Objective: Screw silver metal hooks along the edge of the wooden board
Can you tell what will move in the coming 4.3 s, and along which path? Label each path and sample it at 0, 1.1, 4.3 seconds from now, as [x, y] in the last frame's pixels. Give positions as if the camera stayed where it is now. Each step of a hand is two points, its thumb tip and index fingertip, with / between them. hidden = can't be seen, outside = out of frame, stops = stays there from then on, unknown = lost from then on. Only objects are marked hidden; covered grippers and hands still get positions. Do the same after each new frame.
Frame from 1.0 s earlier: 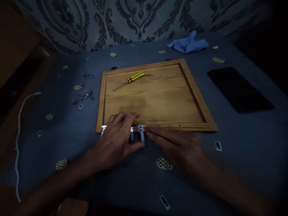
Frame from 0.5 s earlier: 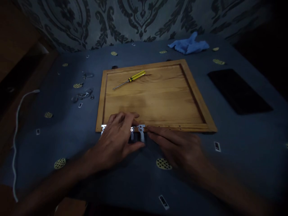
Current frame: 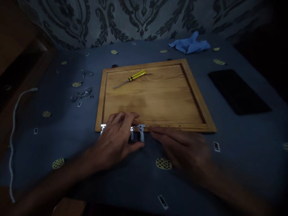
left hand: [139, 142]/[140, 118] [139, 141]/[140, 119] [76, 102]/[74, 103]
right hand: [165, 136]/[151, 135] [157, 138]/[141, 134] unknown

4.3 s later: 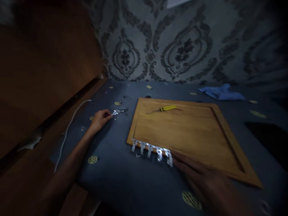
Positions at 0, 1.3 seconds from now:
left hand: [113, 115]/[111, 115] [142, 136]/[138, 129]

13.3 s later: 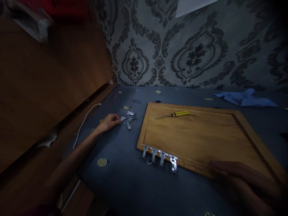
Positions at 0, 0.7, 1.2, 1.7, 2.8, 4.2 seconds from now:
silver metal hook: [122, 119] [163, 165] [175, 181] [187, 176] [188, 169] [186, 167]
left hand: [122, 120]/[120, 120] [168, 182]/[156, 173] [189, 209]/[175, 200] [200, 195]/[185, 192] [183, 185]/[179, 164] [181, 178]/[183, 167]

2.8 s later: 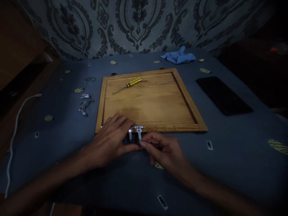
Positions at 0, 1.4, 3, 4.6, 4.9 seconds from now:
silver metal hook: [140, 133] [139, 132] [139, 132] hidden [88, 109]
left hand: [139, 146]/[135, 131] [137, 141]/[138, 132] [131, 135]/[131, 118] [87, 96]/[86, 93] [87, 97]/[86, 93]

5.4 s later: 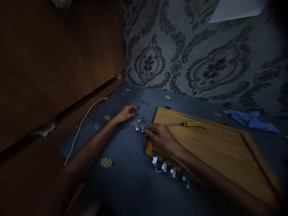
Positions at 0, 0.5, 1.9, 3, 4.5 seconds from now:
silver metal hook: [140, 116] [166, 133] [212, 187] [204, 184] [203, 185]
left hand: [138, 113]/[137, 110] [160, 128]/[159, 130] [190, 200]/[188, 174] [192, 196]/[191, 177] [189, 189]/[196, 179]
right hand: [140, 131]/[141, 126] [178, 145]/[175, 134] [208, 193]/[202, 202] [202, 190]/[195, 197] [216, 209]/[195, 187]

